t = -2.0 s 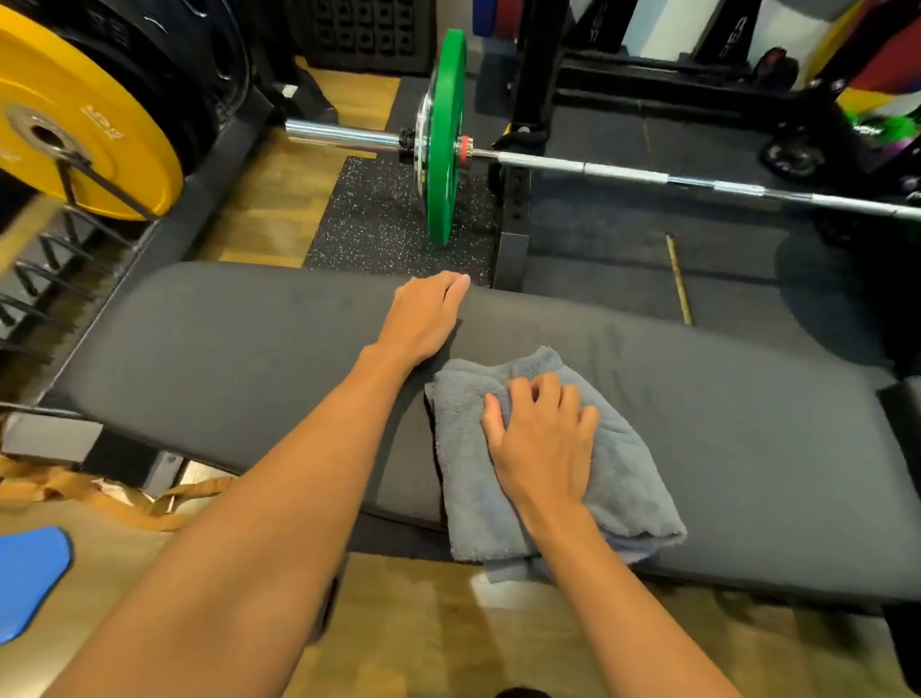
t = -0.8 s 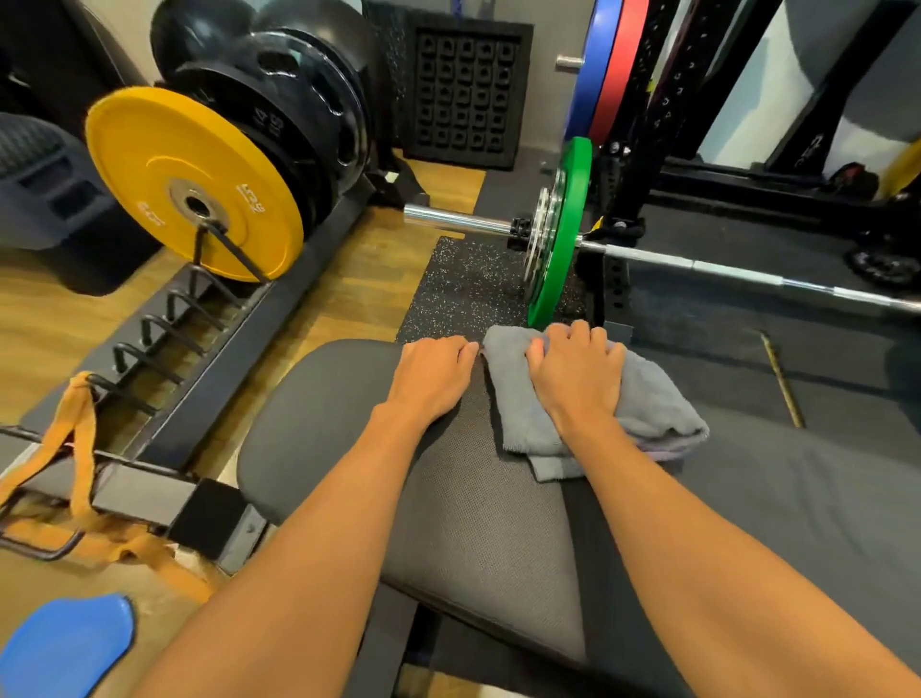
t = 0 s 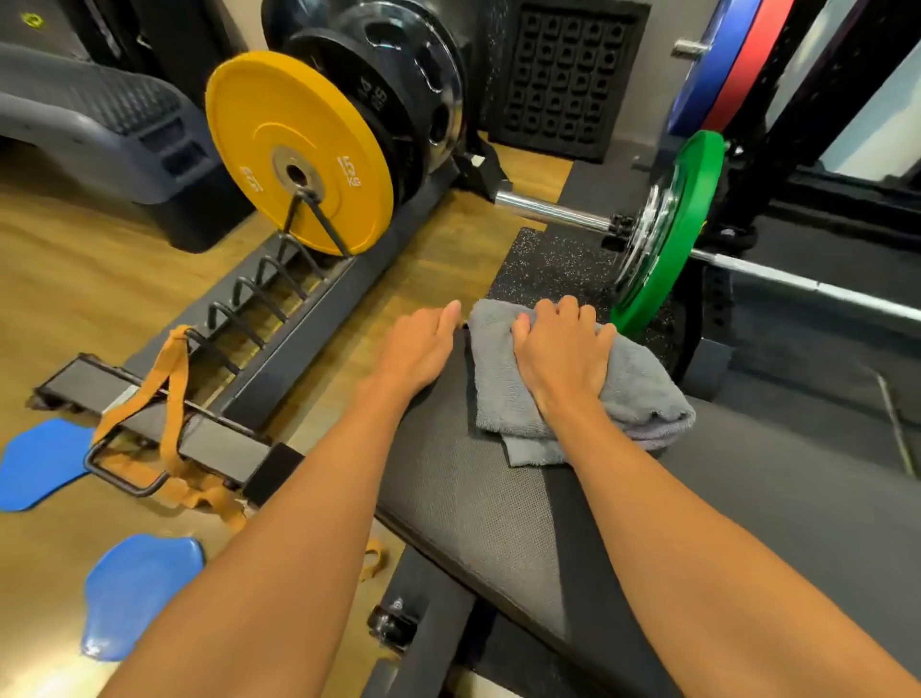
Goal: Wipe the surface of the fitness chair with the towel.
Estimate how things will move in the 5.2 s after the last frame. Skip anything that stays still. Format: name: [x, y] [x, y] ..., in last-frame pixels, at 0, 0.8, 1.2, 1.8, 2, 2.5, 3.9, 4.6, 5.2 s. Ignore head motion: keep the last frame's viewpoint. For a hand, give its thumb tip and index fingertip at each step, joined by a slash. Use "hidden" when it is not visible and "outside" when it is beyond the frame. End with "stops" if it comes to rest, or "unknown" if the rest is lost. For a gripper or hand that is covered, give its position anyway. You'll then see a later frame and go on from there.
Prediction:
gray towel: [573, 383] [440, 378] [455, 410] [527, 445] [530, 443] [520, 439] [584, 435] [533, 400] [501, 396]
left hand: [451, 300]/[446, 331] [383, 247]/[402, 286] [392, 321]/[397, 333] [463, 384]/[443, 343] [460, 384]/[444, 349] [433, 327]/[470, 335] [541, 500]/[552, 419] [469, 345]/[464, 303] [483, 337]/[486, 318]
right hand: [532, 312]/[546, 320] [380, 315]/[399, 318] [399, 357]/[405, 358] [493, 597]/[490, 514] [512, 528]/[497, 504] [581, 349]/[575, 355] [711, 481]/[620, 392] [611, 386]/[623, 352] [503, 346]/[517, 327]

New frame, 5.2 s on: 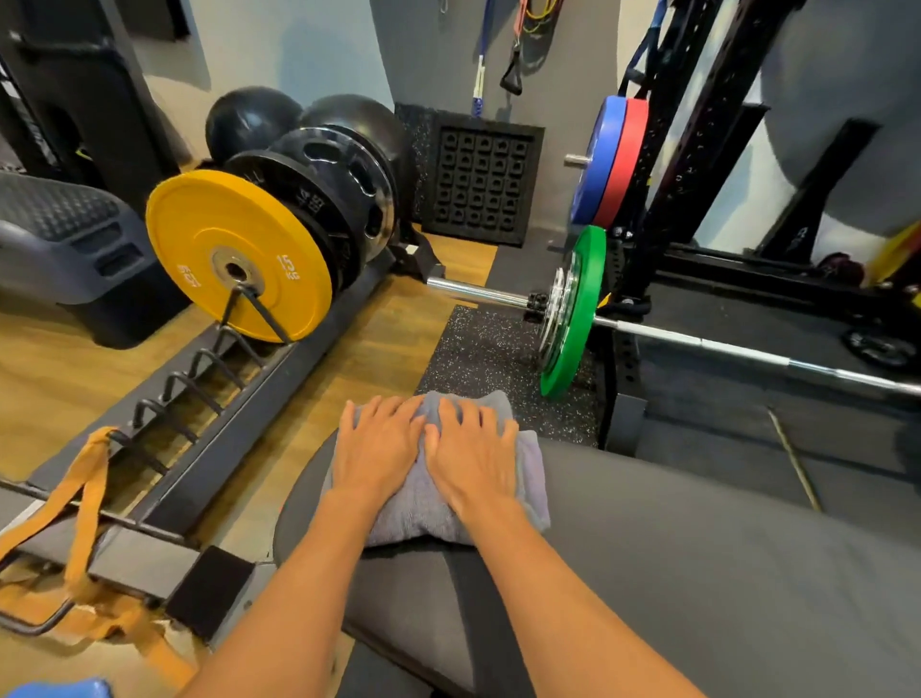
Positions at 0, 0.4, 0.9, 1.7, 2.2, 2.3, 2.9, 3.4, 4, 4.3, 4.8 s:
gray towel: [435, 468] [502, 496] [844, 586] outside outside outside [407, 564] [405, 457] [857, 589] outside outside
left hand: [414, 414]/[417, 396] [486, 443]/[474, 418] [828, 531]/[790, 491] outside [902, 688]/[860, 614] [806, 653]/[776, 585] [386, 507]/[383, 468] [382, 409]/[377, 424] [832, 527]/[801, 519] outside outside
right hand: [431, 421]/[444, 402] [522, 450]/[519, 435] [862, 538]/[843, 532] outside outside [856, 687]/[839, 662] [402, 513]/[422, 494] [399, 418]/[408, 407] [885, 550]/[864, 527] outside outside

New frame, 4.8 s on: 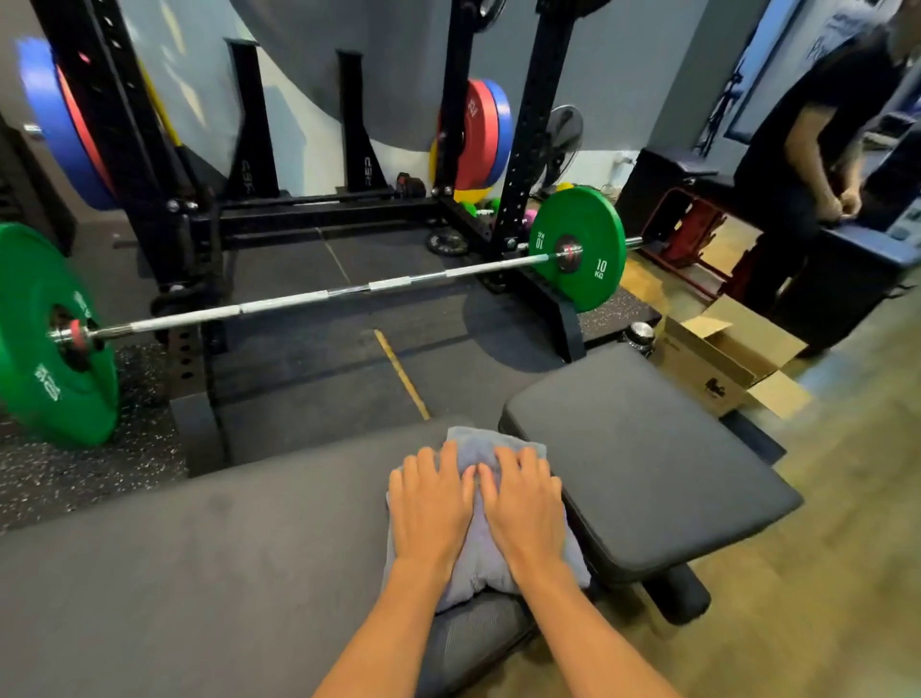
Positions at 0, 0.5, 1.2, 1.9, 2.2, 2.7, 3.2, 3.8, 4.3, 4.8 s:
gray towel: [482, 515] [576, 415] [575, 420] [642, 381] [706, 442] [641, 491] [555, 400] [678, 463] [621, 379] [718, 472]
left hand: [472, 484]/[453, 473] [548, 369]/[531, 358] [552, 389]/[548, 390] [642, 351]/[624, 357] [706, 409]/[685, 409] [629, 453]/[586, 437] [534, 367]/[532, 386] [666, 421]/[623, 402] [613, 350]/[600, 359] [714, 436]/[687, 412]
right hand: [485, 474]/[498, 476] [574, 367]/[573, 361] [563, 386]/[558, 380] [646, 350]/[636, 342] [710, 411]/[697, 397] [630, 455]/[613, 445] [545, 366]/[539, 371] [672, 423]/[657, 418] [627, 348]/[618, 343] [715, 440]/[719, 419]

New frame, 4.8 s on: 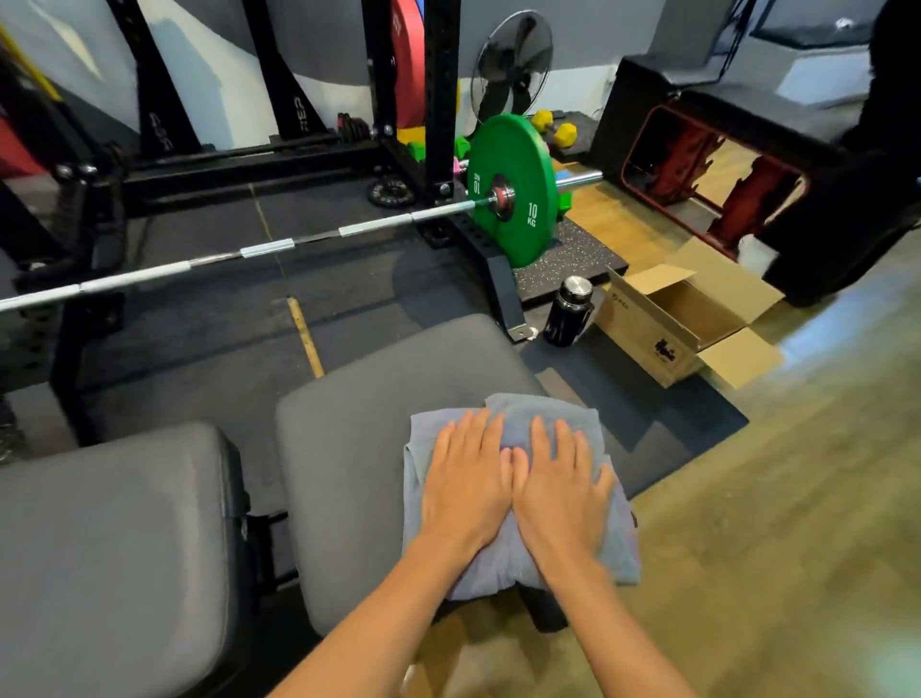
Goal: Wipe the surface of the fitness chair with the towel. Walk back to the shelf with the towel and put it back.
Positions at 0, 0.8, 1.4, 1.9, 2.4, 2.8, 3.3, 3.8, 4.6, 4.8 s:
gray towel: [515, 492] [431, 443] [443, 360] outside hidden hidden outside outside outside outside
left hand: [509, 448]/[496, 412] [406, 439]/[336, 445] [400, 307]/[379, 303] outside unknown
right hand: [516, 451]/[542, 419] [458, 403]/[503, 403] [497, 302]/[513, 318] unknown

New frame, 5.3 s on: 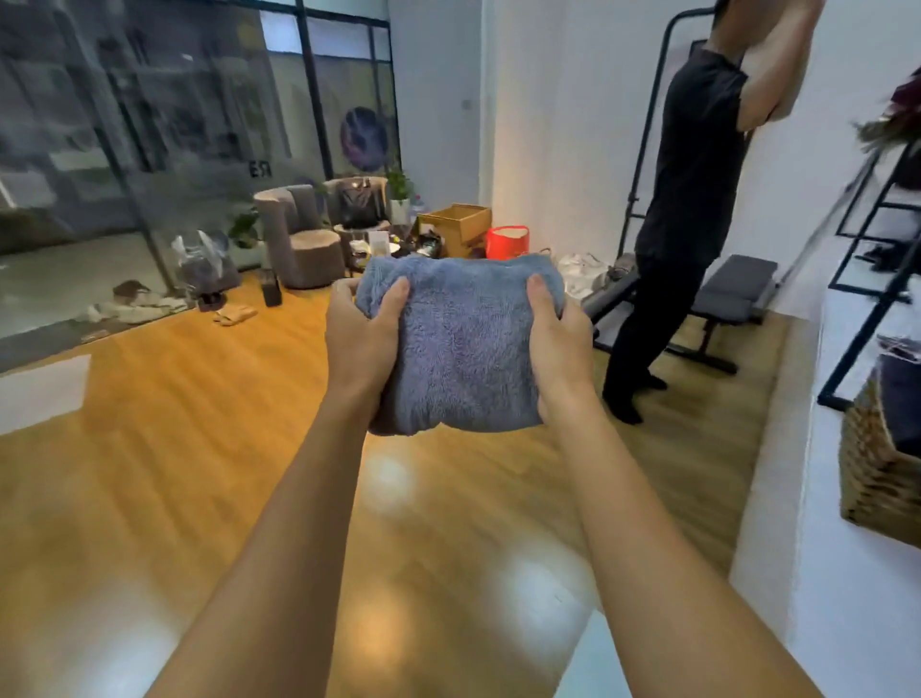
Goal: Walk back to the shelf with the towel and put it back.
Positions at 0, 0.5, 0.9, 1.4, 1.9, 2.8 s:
gray towel: [459, 343] [589, 283] [677, 343] [786, 466] outside outside
left hand: [402, 280]/[381, 286] [577, 237]/[569, 242] [699, 292]/[707, 299] [826, 428]/[835, 426] outside outside
right hand: [532, 275]/[517, 289] [652, 255]/[642, 267] [740, 333]/[728, 344] [835, 496]/[847, 513] outside outside

